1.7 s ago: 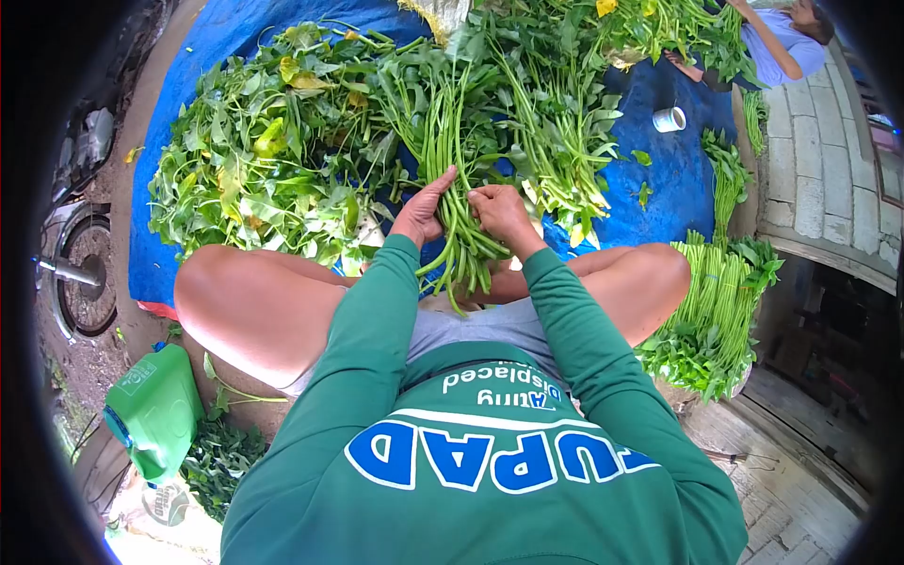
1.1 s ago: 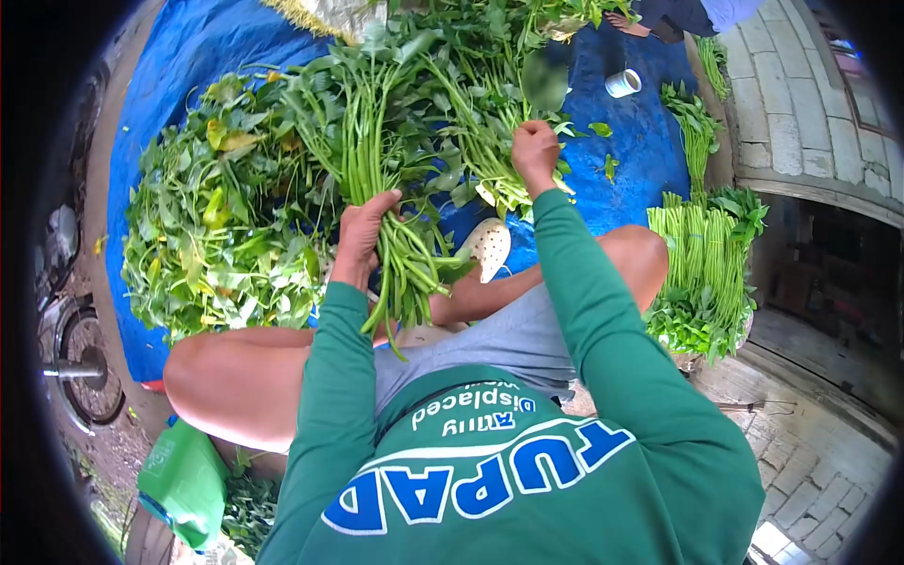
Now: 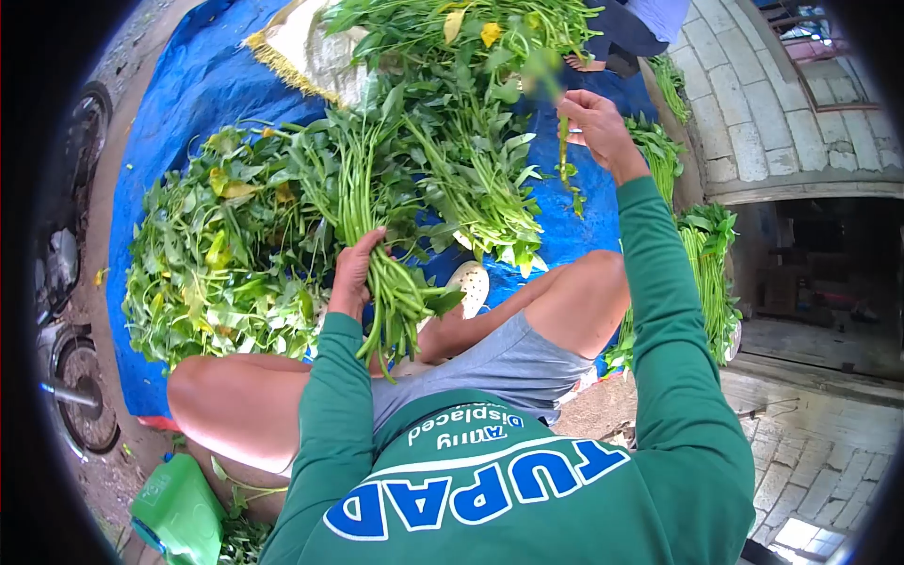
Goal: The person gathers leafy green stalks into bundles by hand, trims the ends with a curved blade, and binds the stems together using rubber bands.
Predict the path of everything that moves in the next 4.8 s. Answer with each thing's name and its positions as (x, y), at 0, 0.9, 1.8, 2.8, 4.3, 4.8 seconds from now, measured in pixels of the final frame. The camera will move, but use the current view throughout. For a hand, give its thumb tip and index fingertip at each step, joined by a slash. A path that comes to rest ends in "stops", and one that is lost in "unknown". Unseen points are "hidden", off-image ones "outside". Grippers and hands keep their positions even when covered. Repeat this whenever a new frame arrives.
bunch of leafy green stalks: (359, 215) (360, 233) (361, 239) (262, 196) (191, 228) (293, 193)
single leafy green stalk: (548, 82) (361, 212) hidden hidden hidden hidden
left hand: (381, 227)/(384, 238) (370, 241)/(383, 246) (385, 250)/(387, 255) (286, 198)/(299, 187) (214, 214)/(227, 217) (315, 202)/(324, 209)
right hand: (556, 100)/(555, 102) (379, 247)/(382, 247) (382, 273)/(394, 276) (396, 310)/(379, 272) (362, 322)/(362, 306) (453, 179)/(454, 176)

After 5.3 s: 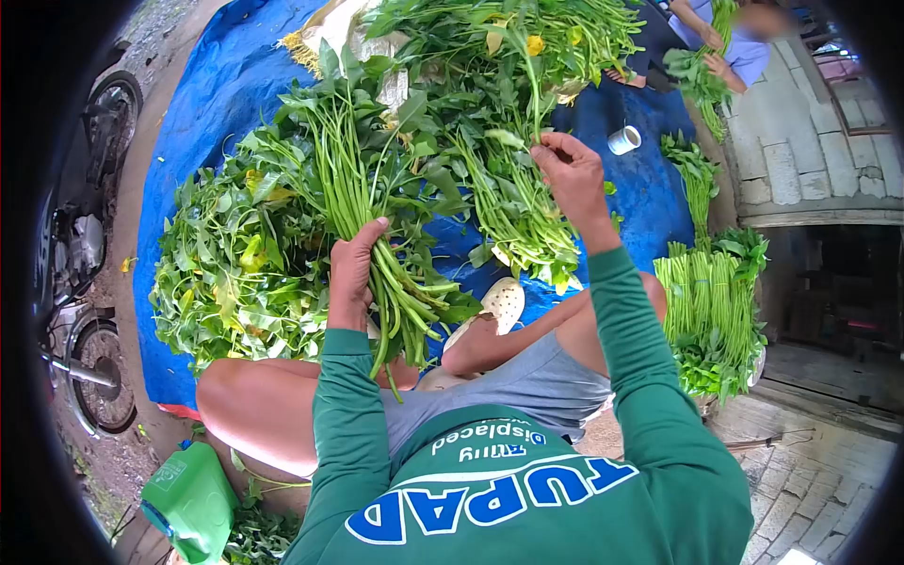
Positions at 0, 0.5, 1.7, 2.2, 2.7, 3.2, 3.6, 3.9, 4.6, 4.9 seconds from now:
bunch of leafy green stalks: (353, 209) (371, 215) (366, 221) (309, 234) (329, 230) (336, 228) (313, 224) (309, 223) (297, 206) (336, 193)
single leafy green stalk: (535, 99) (389, 197) (382, 172) hidden hidden hidden hidden hidden hidden hidden
curved leafy green stalk: hidden hidden hidden hidden hidden hidden hidden hidden (522, 191) (516, 173)
left hand: (382, 219)/(383, 227) (393, 228)/(397, 220) (397, 233)/(400, 224) (339, 227)/(351, 218) (351, 238)/(382, 225) (354, 233)/(383, 220) (335, 223)/(356, 213) (329, 231)/(348, 218) (321, 215)/(332, 215) (362, 205)/(370, 211)
right hand: (536, 148)/(537, 141) (423, 274)/(421, 262) (405, 268)/(404, 255) (418, 330)/(414, 305) (408, 297)/(392, 287) (400, 304)/(395, 294) (455, 290)/(455, 284) (457, 320)/(449, 303) (530, 214)/(531, 214) (536, 199)/(534, 188)

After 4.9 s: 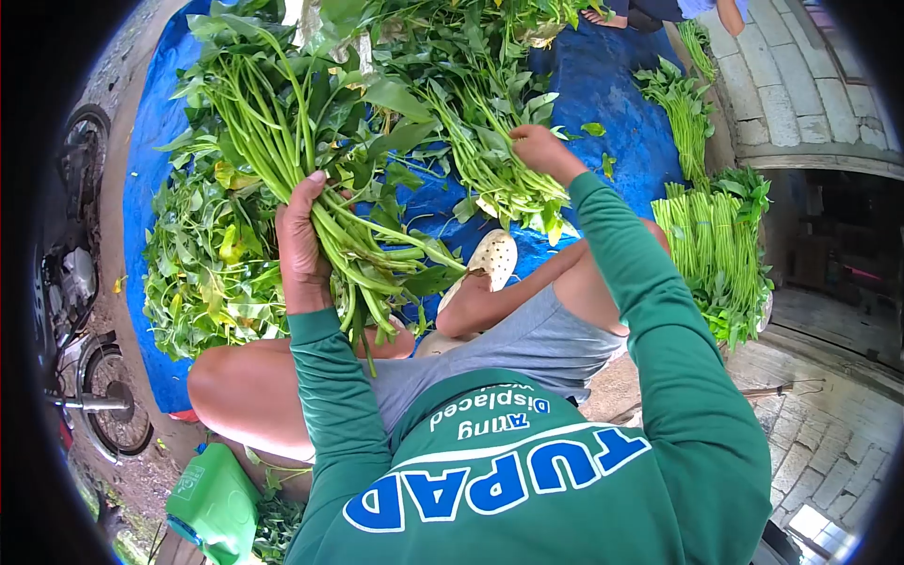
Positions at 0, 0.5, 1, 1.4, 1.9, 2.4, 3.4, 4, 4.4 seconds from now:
bunch of leafy green stalks: (290, 167) (303, 180) (314, 185) (333, 183) (379, 222) (389, 221) (326, 201) (339, 197) (344, 188)
curved leafy green stalk: (492, 119) (552, 121) (531, 126) (465, 108) (408, 233) hidden hidden hidden hidden
long leafy green stalk: hidden hidden hidden hidden hidden hidden (471, 128) (515, 80) (370, 187)
left hand: (317, 174)/(330, 178) (328, 187)/(343, 192) (344, 197)/(354, 201) (362, 197)/(366, 198) (393, 228)/(403, 232) (414, 236)/(411, 239) (360, 213)/(354, 212) (373, 203)/(375, 205) (371, 200)/(375, 188)
right hand: (515, 144)/(513, 133) (599, 151)/(563, 132) (579, 160)/(561, 157) (497, 174)/(499, 153) (423, 257)/(420, 254) (415, 258)/(421, 274) (502, 153)/(507, 150) (542, 160)/(544, 157) (424, 257)/(425, 244)

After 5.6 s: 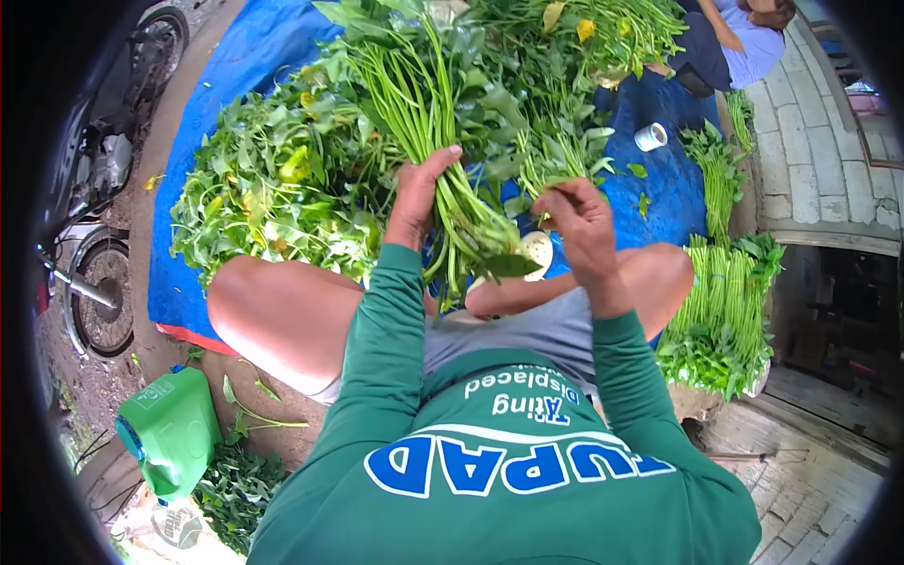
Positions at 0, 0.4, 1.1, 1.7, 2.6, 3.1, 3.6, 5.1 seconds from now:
bunch of leafy green stalks: (428, 138) (467, 130) (462, 123) (463, 144) (448, 155) (428, 116) (435, 118) (415, 107)
long leafy green stalk: (446, 120) (503, 79) (564, 89) (496, 118) hidden hidden hidden hidden
left hand: (454, 146)/(454, 150) (496, 165)/(487, 148) (491, 158)/(477, 145) (493, 166)/(489, 159) (467, 174)/(470, 176) (453, 138)/(460, 138) (465, 137)/(472, 142) (448, 128)/(448, 137)
right hand: (547, 195)/(543, 183) (509, 117)/(510, 112) (544, 116)/(552, 122) (500, 149)/(508, 135) (485, 204)/(485, 182) (527, 121)/(527, 120) (511, 225)/(510, 222) (622, 122)/(620, 122)

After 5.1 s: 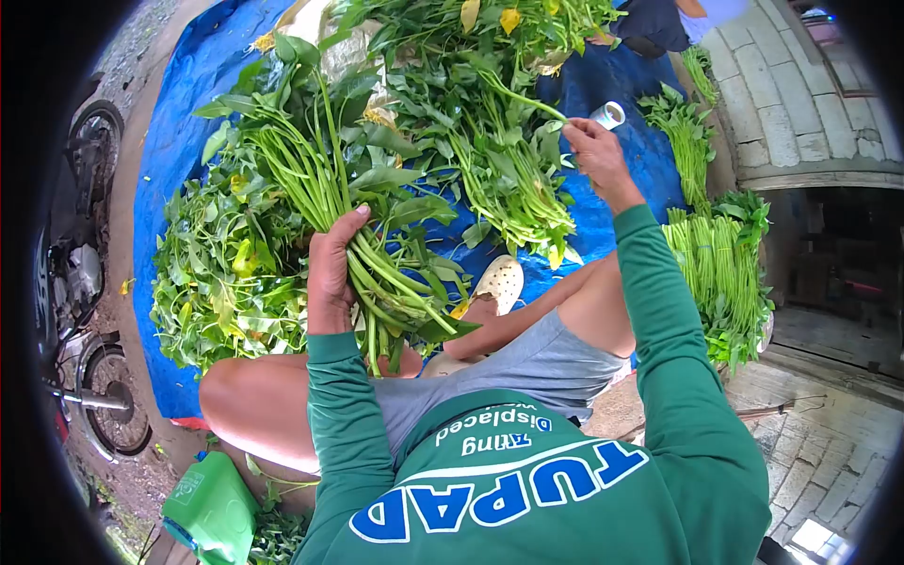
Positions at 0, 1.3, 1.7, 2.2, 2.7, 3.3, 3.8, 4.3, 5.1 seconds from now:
bunch of leafy green stalks: (325, 195) (366, 218) (374, 122) (410, 187) (312, 200) (373, 167) (365, 198) (326, 153) (524, 100)
single leafy green stalk: (525, 100) (383, 192) hidden hidden hidden hidden hidden hidden hidden
left hand: (364, 209)/(370, 213) (413, 241)/(409, 233) (324, 178)/(307, 158) (342, 160)/(409, 112) (205, 196)/(230, 163) (388, 210)/(382, 208) (394, 226)/(393, 231) (356, 186)/(354, 181) (426, 75)/(446, 39)
right hand: (565, 129)/(564, 126) (426, 280)/(412, 251) (476, 228)/(470, 194) (528, 173)/(497, 110) (517, 182)/(513, 176) (539, 187)/(542, 190) (577, 166)/(574, 165) (533, 175)/(532, 166) (667, 248)/(674, 207)

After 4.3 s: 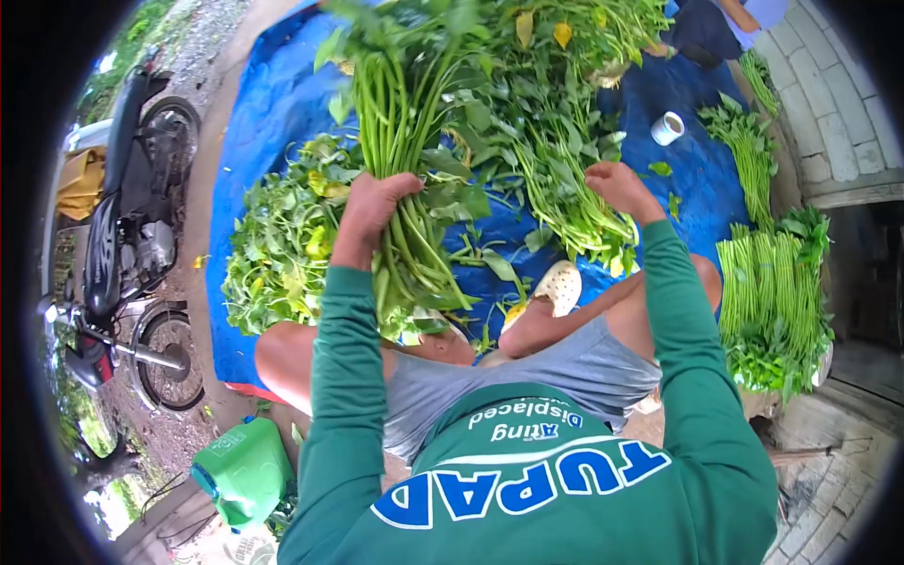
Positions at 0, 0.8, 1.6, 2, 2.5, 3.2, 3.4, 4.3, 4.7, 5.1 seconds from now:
bunch of leafy green stalks: (390, 153) (553, 104) (526, 316) (500, 350) (518, 350) (514, 351) (517, 351) (507, 347) stops
left hand: (416, 182)/(416, 178) (462, 86)/(474, 55) (500, 337)/(519, 296) (457, 350)/(438, 320) (511, 374)/(518, 342) (490, 347)/(477, 324) (491, 355)/(485, 325) (482, 383)/(492, 357) (480, 389)/(492, 362) (475, 391)/(494, 354)
right hand: (587, 181)/(588, 173) (678, 231)/(682, 191) (533, 322)/(545, 289) (536, 382)/(539, 350) (542, 401)/(532, 377) (542, 362)/(546, 352) (542, 361)/(551, 341) (494, 240)/(496, 235) (508, 326)/(507, 323) (512, 331)/(513, 325)

